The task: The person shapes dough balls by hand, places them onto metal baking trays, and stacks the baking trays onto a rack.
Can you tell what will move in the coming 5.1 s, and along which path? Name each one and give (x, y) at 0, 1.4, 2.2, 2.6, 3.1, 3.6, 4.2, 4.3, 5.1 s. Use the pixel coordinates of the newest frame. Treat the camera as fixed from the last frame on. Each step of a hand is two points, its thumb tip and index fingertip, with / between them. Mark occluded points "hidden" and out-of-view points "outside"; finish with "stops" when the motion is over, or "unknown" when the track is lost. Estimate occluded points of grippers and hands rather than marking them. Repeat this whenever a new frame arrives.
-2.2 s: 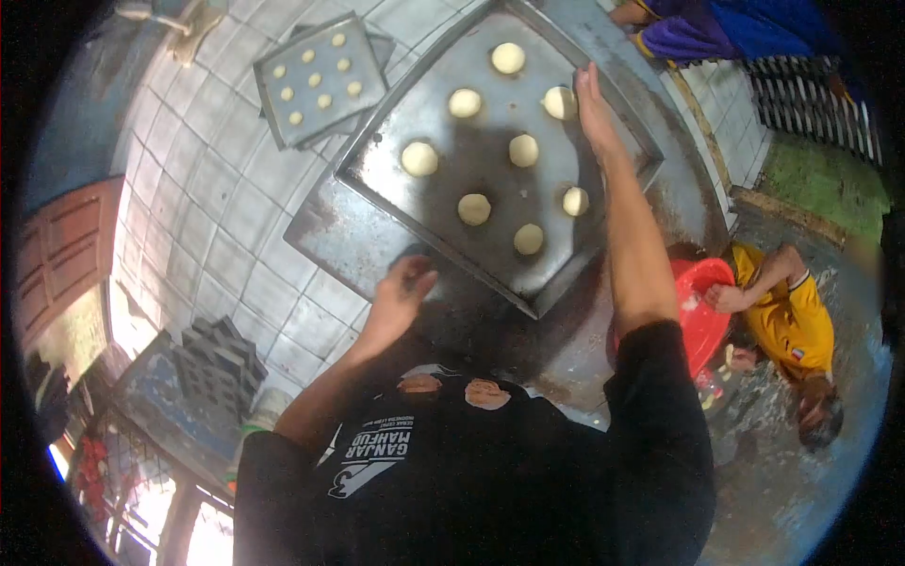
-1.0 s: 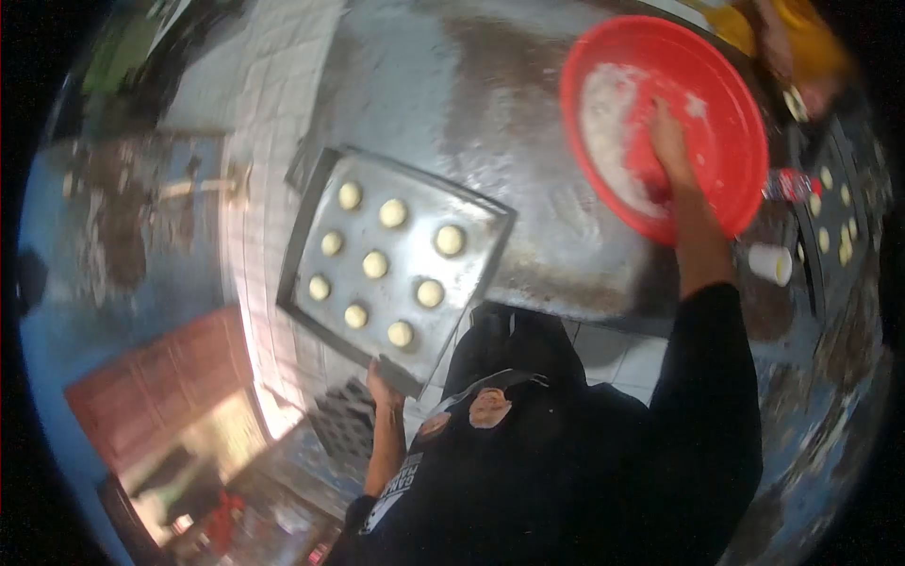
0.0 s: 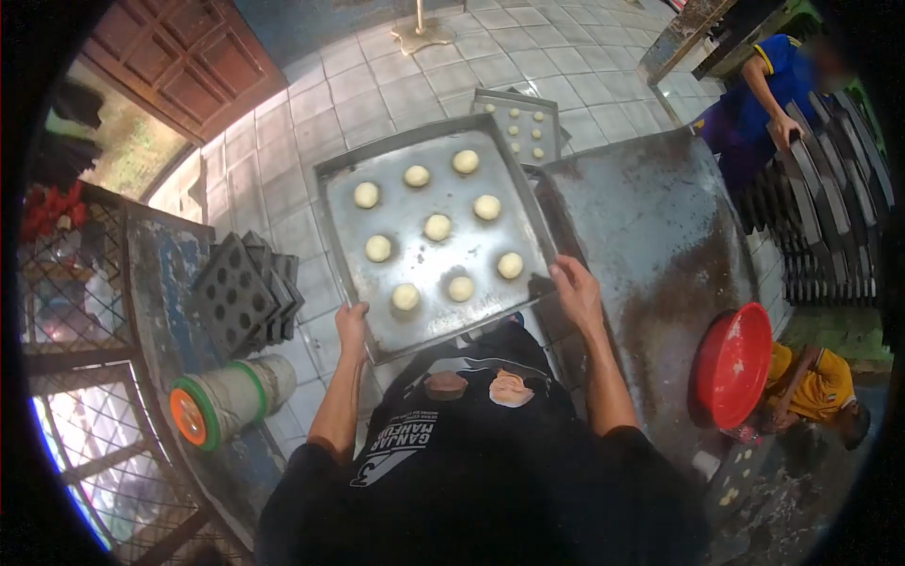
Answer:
metal baking tray with nine dough balls: (436, 233) (501, 83) (499, 116) stops
left hand: (371, 305)/(372, 302) (457, 70)/(458, 73) (436, 88)/(434, 91) (337, 126)/(334, 133) (427, 39)/(429, 46) (398, 74)/(396, 78) (472, 199)/(475, 205) (488, 236)/(495, 244) (607, 342)/(609, 343)
right hand: (563, 270)/(564, 261) (468, 161)/(472, 172) (494, 110)/(498, 109) (486, 107)/(487, 111) (436, 156)/(442, 163) (414, 185)/(425, 196) (378, 297)/(380, 297) (377, 316)/(377, 312) (699, 525)/(709, 531)

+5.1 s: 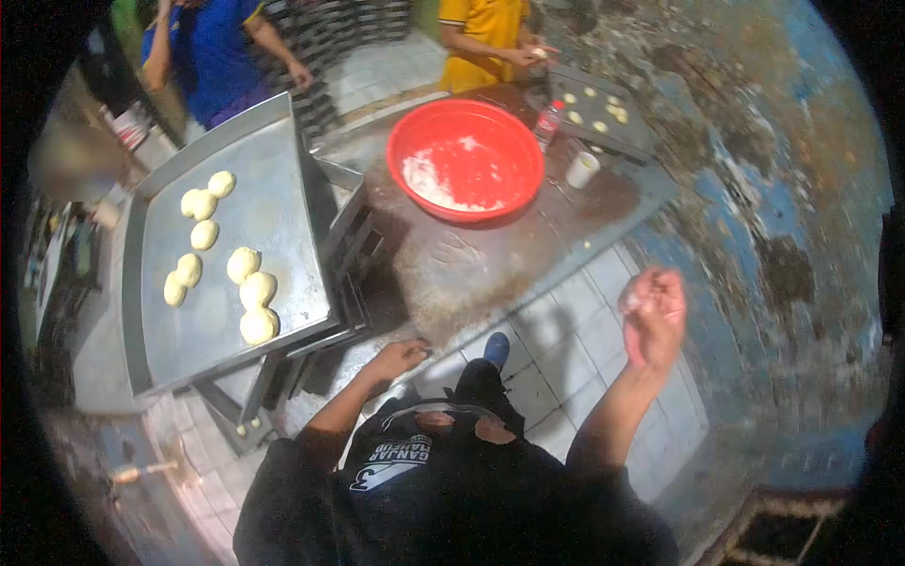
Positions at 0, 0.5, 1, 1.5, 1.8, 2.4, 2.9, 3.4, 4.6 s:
pale dough ball: (243, 265) (243, 265) (243, 265) (243, 265) (243, 265) (385, 268) (512, 251) (459, 250) (470, 222)
left hand: (425, 358)/(428, 346) (436, 358)/(427, 353) (441, 374)/(425, 367) (362, 351)/(329, 327) (300, 311)/(270, 296) (359, 278)/(361, 259) (512, 231)/(500, 230) (485, 237)/(454, 224) (487, 209)/(468, 206)
right hand: (639, 304)/(654, 277) (513, 200)/(491, 179) (664, 184)/(657, 118) (349, 180)/(336, 179) (224, 248)/(228, 239) (404, 275)/(398, 242) (545, 231)/(533, 223) (471, 187)/(465, 171) (496, 194)/(478, 175)

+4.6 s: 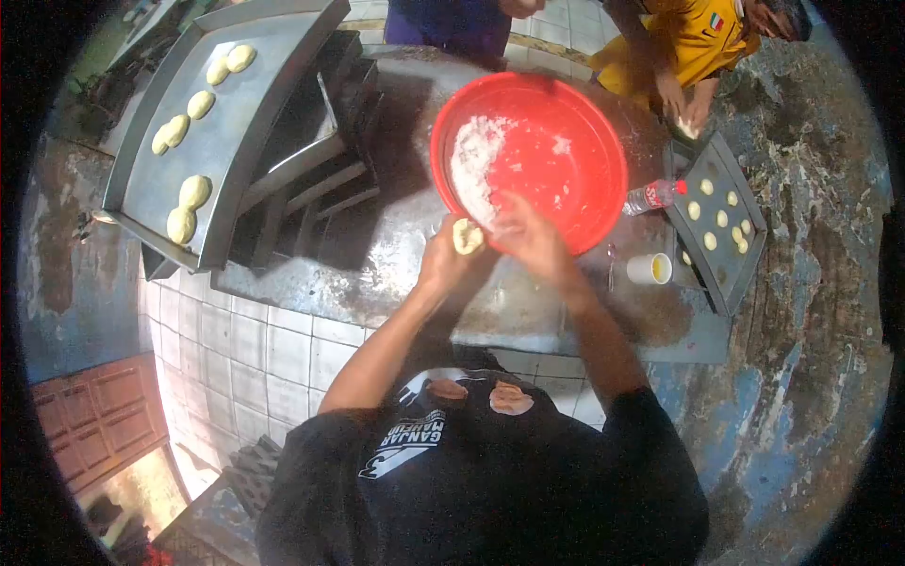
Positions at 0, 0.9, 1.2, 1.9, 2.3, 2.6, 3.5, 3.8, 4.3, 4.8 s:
pale dough ball: (468, 236) (436, 219) (473, 210) (497, 349) (475, 396) (436, 404) (138, 184) (149, 181) (165, 177) (165, 177)
pale dough ball: (195, 192) (195, 192) (195, 192) (195, 192) (195, 192) (195, 192) (195, 192) (195, 192) (202, 199) (323, 281)
left hand: (482, 243)/(466, 224) (449, 221)/(436, 200) (486, 228)/(474, 206) (525, 365)/(527, 344) (499, 403)/(496, 382) (455, 429)/(447, 381) (135, 322)/(127, 293) (154, 346)/(148, 332) (128, 296)/(116, 266) (239, 291)/(267, 293)
right hand: (503, 236)/(503, 199) (523, 202)/(521, 196) (487, 233)/(477, 211) (527, 375)/(545, 351) (508, 425)/(517, 394) (463, 422)/(461, 382) (122, 214)/(127, 191) (149, 201)/(150, 180) (162, 209)/(166, 183) (243, 342)/(234, 321)

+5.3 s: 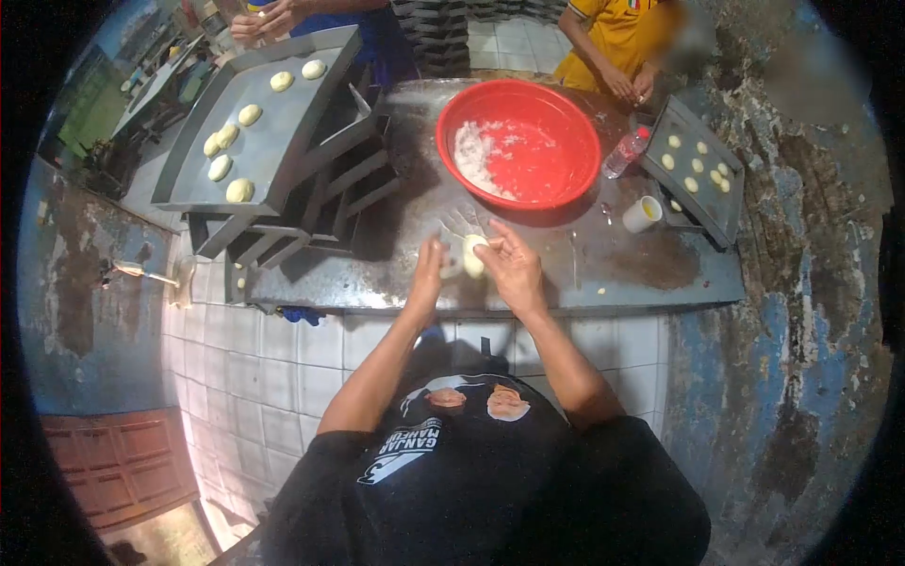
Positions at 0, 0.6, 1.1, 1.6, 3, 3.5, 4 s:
pale dough ball: (474, 255) (430, 197) (420, 170) (490, 176) (449, 288) (388, 275) (221, 236)
left hand: (449, 250)/(451, 245) (451, 192)/(438, 171) (437, 157)/(422, 147) (505, 175)/(485, 166) (496, 290)/(487, 261) (375, 267)/(397, 248) (152, 262)/(159, 226)
right hand: (476, 252)/(476, 237) (530, 146)/(528, 141) (509, 183)/(507, 182) (499, 179)/(494, 150) (509, 284)/(510, 246) (385, 298)/(397, 243) (168, 236)/(177, 238)

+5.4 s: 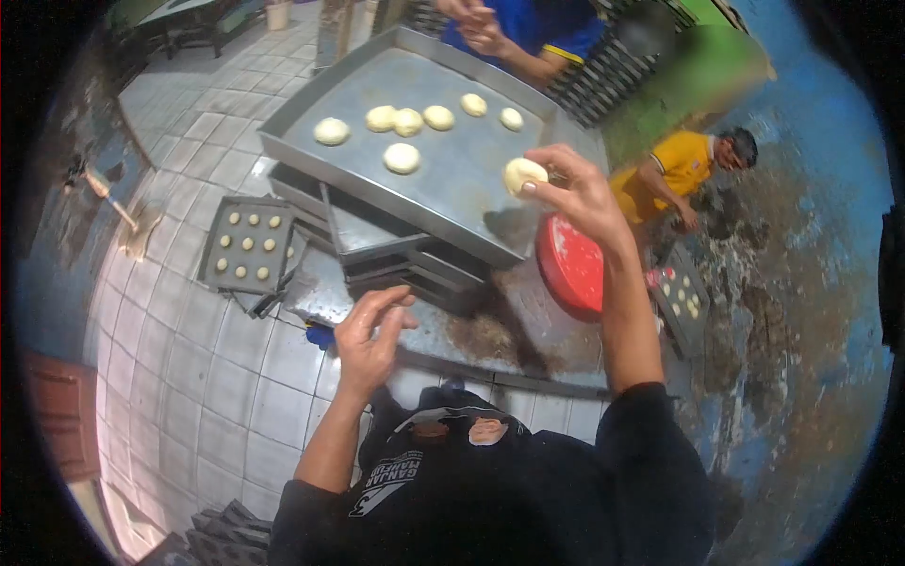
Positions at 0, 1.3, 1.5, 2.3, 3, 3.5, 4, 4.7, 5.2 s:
pale dough ball: (525, 177) (573, 333) (570, 299) (561, 260) (614, 323) (629, 364) (615, 391) (603, 376) (520, 147)
left hand: (399, 312)/(401, 287) (591, 344)/(588, 326) (587, 305)/(581, 287) (577, 261)/(568, 246) (624, 333)/(618, 314) (644, 376)/(635, 367) (630, 391)/(623, 369) (611, 359)/(611, 342) (462, 287)/(438, 235)
right hand: (521, 199)/(517, 174) (613, 306)/(613, 294) (600, 265)/(598, 257) (572, 258)/(570, 257) (627, 337)/(629, 320) (646, 377)/(651, 358) (628, 388)/(625, 378) (602, 383)/(614, 355) (510, 156)/(517, 148)

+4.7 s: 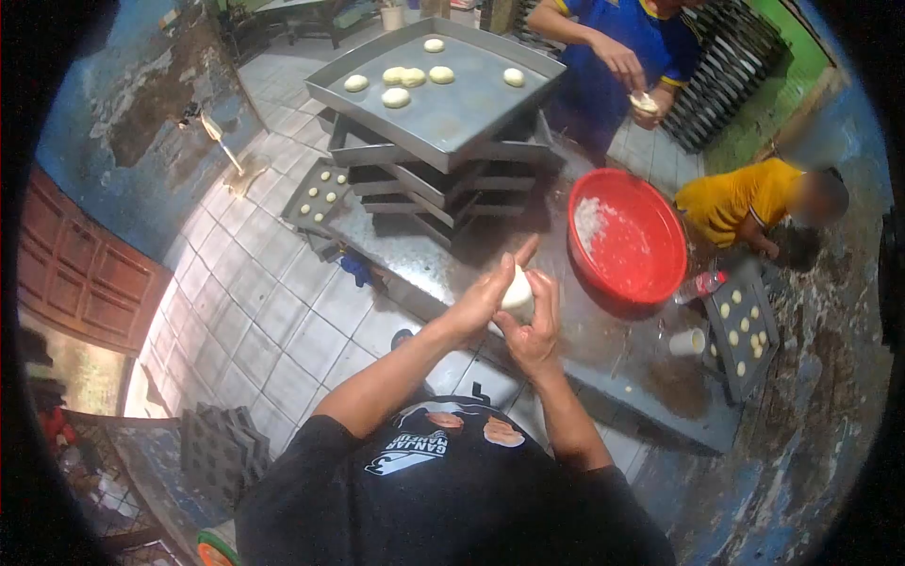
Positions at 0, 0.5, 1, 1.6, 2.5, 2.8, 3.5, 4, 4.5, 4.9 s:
pale dough ball: (516, 290) (453, 69) (465, 83) (476, 97) stops
pale dough ball: (441, 74) (441, 74) (441, 74) (441, 74) (590, 345) (592, 328) (575, 231) (604, 247) (578, 250) (578, 235)
left hand: (514, 258)/(540, 256) (359, 147)/(356, 116) (293, 168)/(298, 156) (311, 162)/(317, 152) (603, 323)/(598, 338) (582, 322)/(579, 316) (593, 235)/(590, 218) (618, 241)/(611, 226) (597, 248)/(594, 231) (594, 231)/(588, 214)
right hand: (511, 296)/(535, 268) (444, 75)/(460, 73) (448, 80)/(468, 71) (449, 47)/(454, 51) (598, 353)/(601, 341) (609, 328)/(618, 314) (605, 223)/(605, 211) (623, 232)/(631, 216) (618, 246)/(624, 231) (611, 225)/(618, 213)

